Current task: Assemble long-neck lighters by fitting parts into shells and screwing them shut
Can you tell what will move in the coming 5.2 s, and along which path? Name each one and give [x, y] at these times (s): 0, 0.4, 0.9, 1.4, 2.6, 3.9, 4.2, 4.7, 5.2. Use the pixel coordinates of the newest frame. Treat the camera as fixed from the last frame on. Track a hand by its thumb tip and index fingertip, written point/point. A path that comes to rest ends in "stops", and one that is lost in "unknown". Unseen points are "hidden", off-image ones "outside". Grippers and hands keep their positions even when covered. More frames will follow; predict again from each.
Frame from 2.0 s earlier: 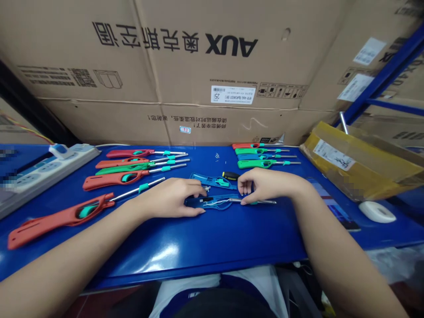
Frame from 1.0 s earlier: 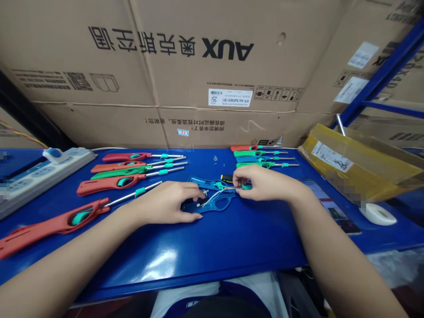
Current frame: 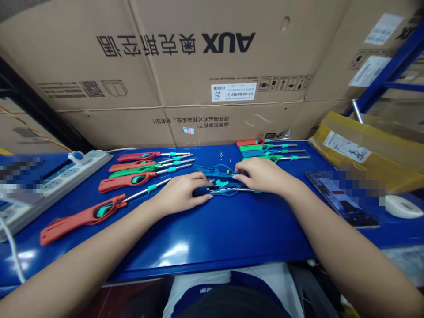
metal lighter neck with teal collar and wires: [246, 190] [246, 190] [246, 186] [245, 182] [258, 205] [247, 199] [246, 198] [250, 197] [254, 199]
blue lighter shell half: [215, 170] [211, 170] [213, 188] [217, 201] stops
left hand: [211, 196]/[214, 187] [208, 178]/[204, 163] [204, 192]/[209, 187] [211, 204]/[209, 201] [212, 210]/[215, 199] [213, 193]/[212, 192] [213, 193]/[212, 192] [214, 194]/[212, 195] [215, 196]/[212, 197]
right hand: [234, 176]/[239, 178] [234, 165]/[236, 171] [240, 193]/[243, 187] [240, 185]/[242, 183] [247, 208]/[251, 204] [243, 205]/[240, 201] [239, 205]/[243, 201] [236, 198]/[236, 201] [234, 202]/[237, 204]

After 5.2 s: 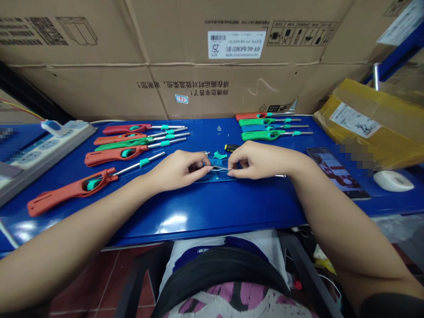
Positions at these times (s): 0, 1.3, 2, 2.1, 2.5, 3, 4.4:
right hand: [231, 176]/[234, 178] [239, 175]/[230, 170] [250, 171]/[249, 172] [251, 171]/[249, 173] [252, 172]/[252, 174] [243, 174]/[245, 173] [241, 174]/[244, 173]

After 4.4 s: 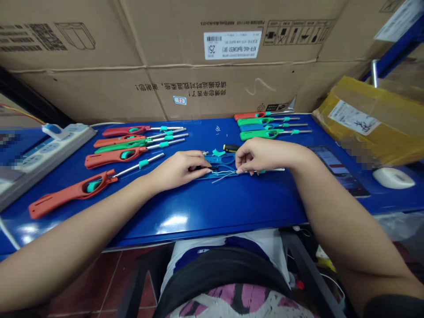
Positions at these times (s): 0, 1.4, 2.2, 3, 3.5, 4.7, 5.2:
metal lighter neck with teal collar and wires: [256, 170] [260, 184] [258, 179] [255, 169] [258, 178] [245, 184] [244, 184]
left hand: [211, 172]/[213, 171] [211, 177]/[216, 174] [211, 175]/[215, 174] [211, 168]/[211, 168] [207, 163]/[204, 170] [219, 185]/[221, 182] [219, 184]/[220, 183]
right hand: [240, 173]/[243, 172] [241, 185]/[248, 181] [245, 184]/[251, 179] [244, 170]/[245, 171] [241, 180]/[250, 181] [225, 184]/[233, 188] [224, 187]/[230, 186]

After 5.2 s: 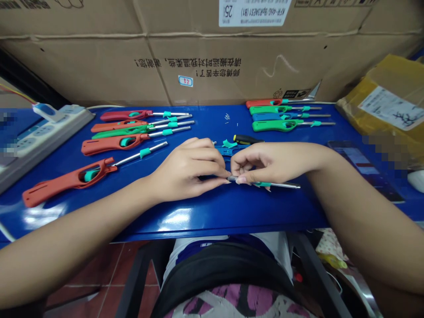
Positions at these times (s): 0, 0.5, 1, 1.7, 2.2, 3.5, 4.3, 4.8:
metal lighter neck with teal collar and wires: [260, 183] [266, 171] [268, 162] [270, 169] [263, 163] [255, 172] [248, 164] [248, 154]
left hand: [230, 181]/[231, 180] [227, 166]/[225, 155] [223, 162]/[219, 164] [224, 166]/[223, 164] [223, 162]/[225, 156] [223, 170]/[230, 167] [224, 164]/[224, 161] [223, 168]/[224, 154]
right hand: [236, 185]/[242, 183] [247, 176]/[250, 171] [254, 170]/[258, 164] [255, 174]/[252, 165] [252, 168]/[243, 164] [239, 172]/[228, 157] [223, 166]/[231, 173] [232, 159]/[235, 157]

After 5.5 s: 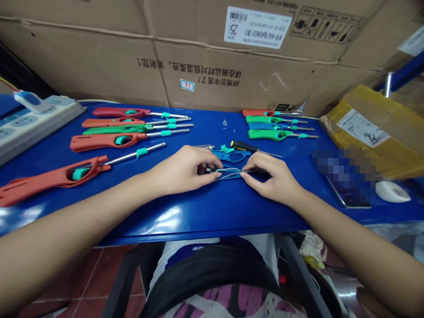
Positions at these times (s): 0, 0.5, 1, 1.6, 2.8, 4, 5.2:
teal lighter trigger: [227, 149] [227, 149] [227, 149] [227, 149] [226, 150] [226, 168] [223, 167]
left hand: [220, 176]/[224, 172] [218, 171]/[223, 171] [215, 171]/[223, 172] [213, 167]/[219, 168] [214, 167]/[216, 167] [214, 165]/[214, 164] [211, 170]/[217, 165]
right hand: [243, 173]/[247, 176] [243, 176]/[245, 178] [247, 172]/[242, 178] [244, 171]/[242, 174] [232, 153]/[230, 149] [233, 169]/[234, 172] [232, 168]/[231, 174]

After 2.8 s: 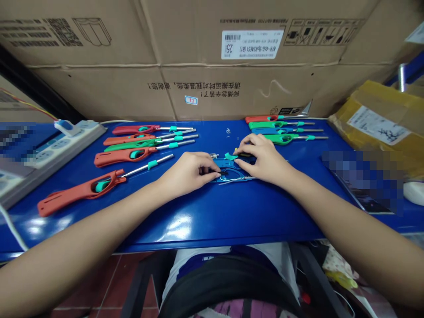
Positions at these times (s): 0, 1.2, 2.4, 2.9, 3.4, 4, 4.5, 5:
teal lighter trigger: [231, 157] [231, 175] [227, 174] [226, 176] [231, 178] [231, 177] [226, 172] [227, 173]
right hand: [236, 159]/[234, 156] [238, 176]/[239, 179] [236, 175]/[235, 181] [237, 178]/[236, 183] [234, 176]/[238, 178] [236, 172]/[242, 174] [242, 174]/[242, 174] [240, 173]/[240, 175]

